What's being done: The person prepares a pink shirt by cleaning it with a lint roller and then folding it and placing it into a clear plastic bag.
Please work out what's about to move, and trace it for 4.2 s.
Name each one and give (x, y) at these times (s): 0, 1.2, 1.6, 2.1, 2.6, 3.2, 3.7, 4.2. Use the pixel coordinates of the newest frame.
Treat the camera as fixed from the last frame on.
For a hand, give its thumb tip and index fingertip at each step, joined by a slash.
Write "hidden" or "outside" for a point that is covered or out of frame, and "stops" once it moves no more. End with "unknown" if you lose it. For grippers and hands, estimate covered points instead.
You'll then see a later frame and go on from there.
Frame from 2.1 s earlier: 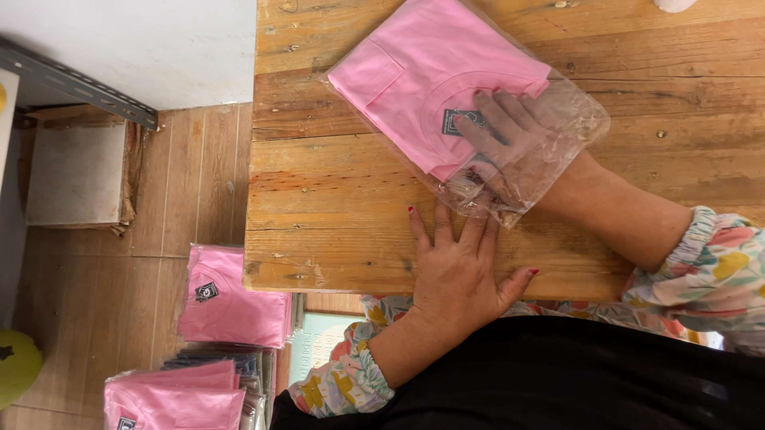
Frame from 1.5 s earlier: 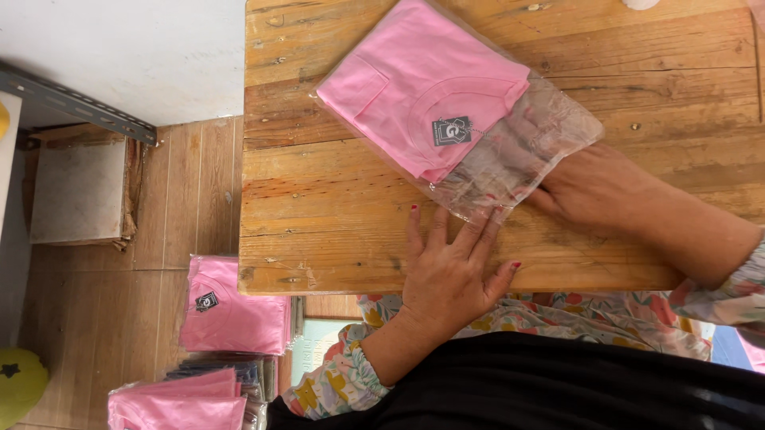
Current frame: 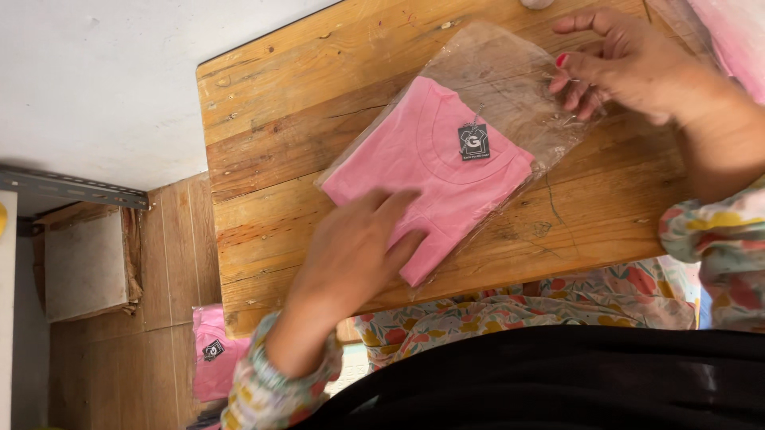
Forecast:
left hand: (423, 232)/(417, 195) (497, 172)/(479, 110) stops
right hand: (562, 62)/(556, 33) (577, 33)/(581, 20) (492, 137)/(480, 85) (492, 137)/(481, 80) (493, 133)/(481, 81) (493, 131)/(482, 80) (497, 127)/(483, 80) (488, 118)/(476, 63)

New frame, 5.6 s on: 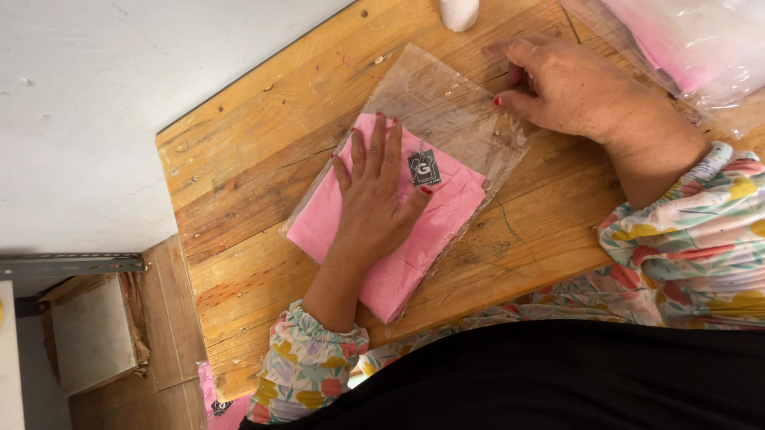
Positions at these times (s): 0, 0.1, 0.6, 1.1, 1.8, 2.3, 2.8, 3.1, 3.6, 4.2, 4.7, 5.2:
folded pink shirt in clear plastic bag: (397, 201) (398, 200) (405, 201) (400, 193) (294, 75) (378, 175) (375, 166) (379, 163) (381, 158) (380, 160) (365, 152) (392, 171)
left hand: (430, 184)/(396, 122) (414, 173)/(389, 117) (376, 106)/(358, 85) (355, 86)/(355, 83) (82, 13)/(49, 2) (363, 299)/(355, 285) (328, 251)/(335, 244) (326, 226)/(307, 204) (330, 218)/(334, 206) (355, 265)/(334, 230) (293, 227)/(298, 225) (269, 132)/(252, 110)
right hand: (506, 99)/(489, 51) (507, 93)/(489, 49) (508, 92)/(493, 48) (511, 62)/(496, 26) outside (494, 247)/(465, 223) (473, 178)/(487, 198) (455, 152)/(496, 173) (459, 158)/(444, 122) (466, 216)/(446, 161) (475, 172)/(450, 159) (434, 54)/(421, 33)

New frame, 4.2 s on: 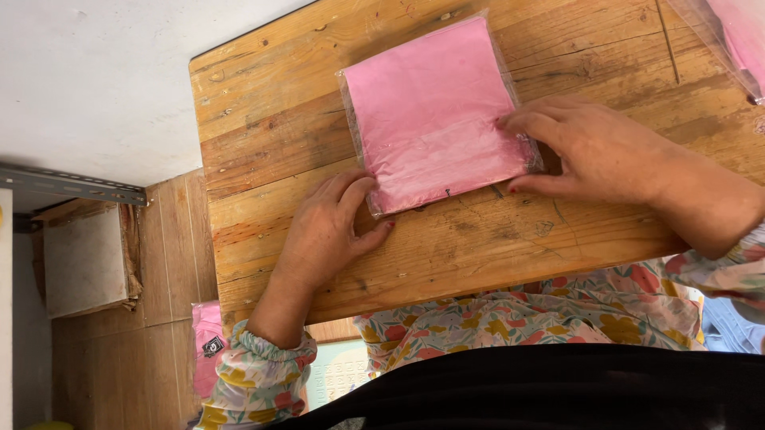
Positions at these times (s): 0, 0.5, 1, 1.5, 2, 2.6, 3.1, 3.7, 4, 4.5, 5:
folded pink shirt in clear plastic bag: (436, 116) (430, 99) (445, 128) (459, 150) (460, 153) (461, 154) (462, 152) (454, 136) (448, 134) (176, 322) (231, 355)
left hand: (388, 221)/(375, 182) (342, 166)/(347, 165) (330, 63)/(314, 37) (415, 109)/(397, 68) (417, 113)/(400, 71) (417, 112)/(400, 71) (417, 112)/(400, 71) (369, 91)/(355, 80) (363, 91)/(347, 73) (42, 369)/outside (181, 408)/(155, 413)
right hand: (513, 189)/(503, 128) (538, 142)/(514, 124) (520, 9)/outside (456, 91)/(453, 47) (457, 93)/(454, 47) (458, 94)/(454, 47) (458, 94)/(454, 47) (520, 177)/(563, 183) (523, 194)/(541, 185) (272, 330)/(253, 332) (280, 338)/(270, 339)

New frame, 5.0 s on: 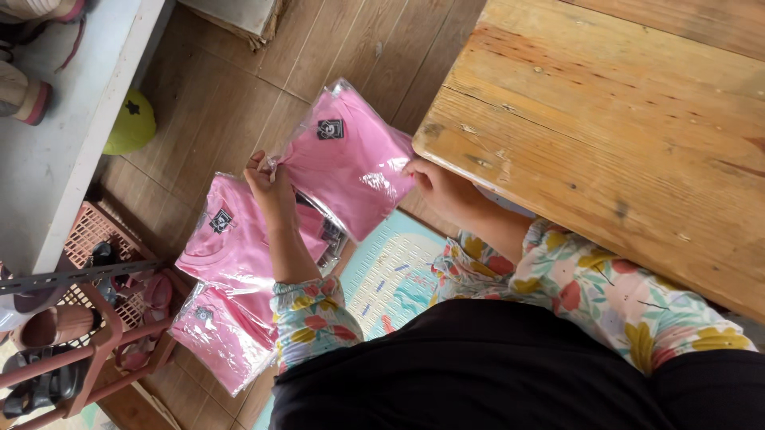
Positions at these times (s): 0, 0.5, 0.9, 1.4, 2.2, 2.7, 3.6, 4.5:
folded pink shirt in clear plastic bag: (347, 161) (376, 175) stops
left hand: (281, 170)/(259, 156) (317, 157)/(285, 142) (556, 24)/outside outside outside outside outside outside
right hand: (415, 183)/(403, 177) (452, 245)/(442, 228) outside/(710, 358) outside outside outside outside outside

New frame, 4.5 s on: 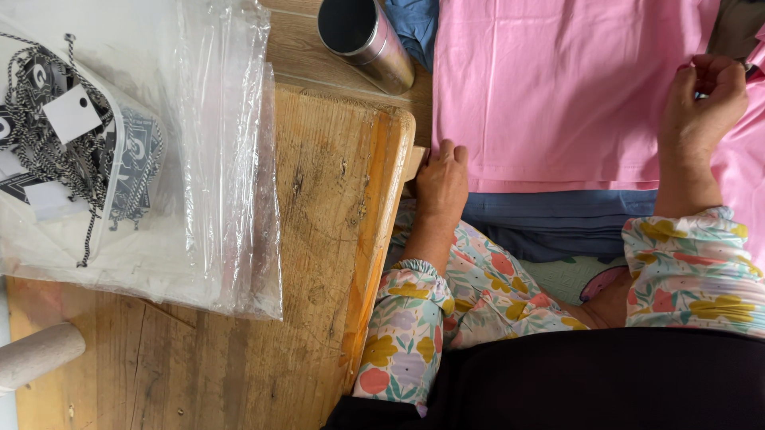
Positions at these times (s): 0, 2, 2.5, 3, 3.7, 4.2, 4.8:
pink T-shirt: (562, 90) outside (132, 358) outside outside outside outside
left hand: (453, 169)/(457, 156) outside outside outside outside outside outside

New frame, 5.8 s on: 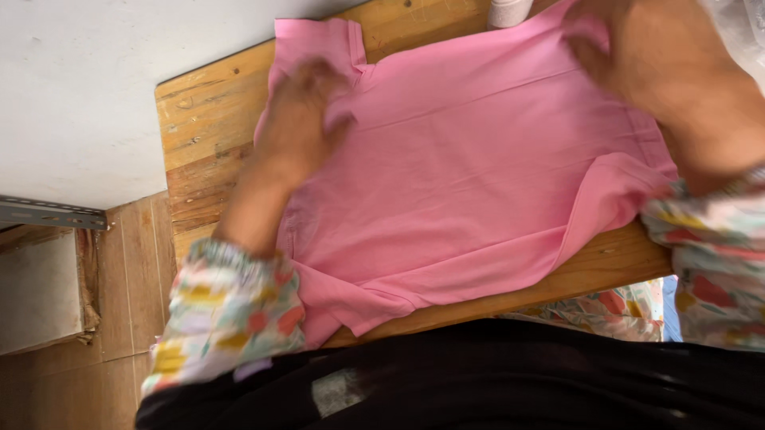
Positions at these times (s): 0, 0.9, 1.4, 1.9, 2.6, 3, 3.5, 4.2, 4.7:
pink T-shirt: (460, 167) (467, 181) (471, 186) (458, 181) (467, 173) stops
lint roller: (509, 12) (509, 12) (509, 12) (509, 12) (559, 35) (435, 135) (375, 65) (311, 91) (334, 154)
left hand: (352, 117)/(354, 92) (357, 426)/(379, 367) (389, 163)/(365, 114) (391, 160)/(366, 115) (369, 151)/(342, 110) (370, 152)/(341, 109) (330, 137)/(291, 111) (337, 137)/(294, 109) (262, 119)/(252, 94)
right hand: (574, 40)/(584, 35) (679, 262)/(665, 218) (548, 48)/(532, 30) outside (611, 86)/(592, 54) (512, 174)/(482, 145) (452, 106)/(418, 78) (376, 117)/(350, 94) (402, 171)/(369, 154)

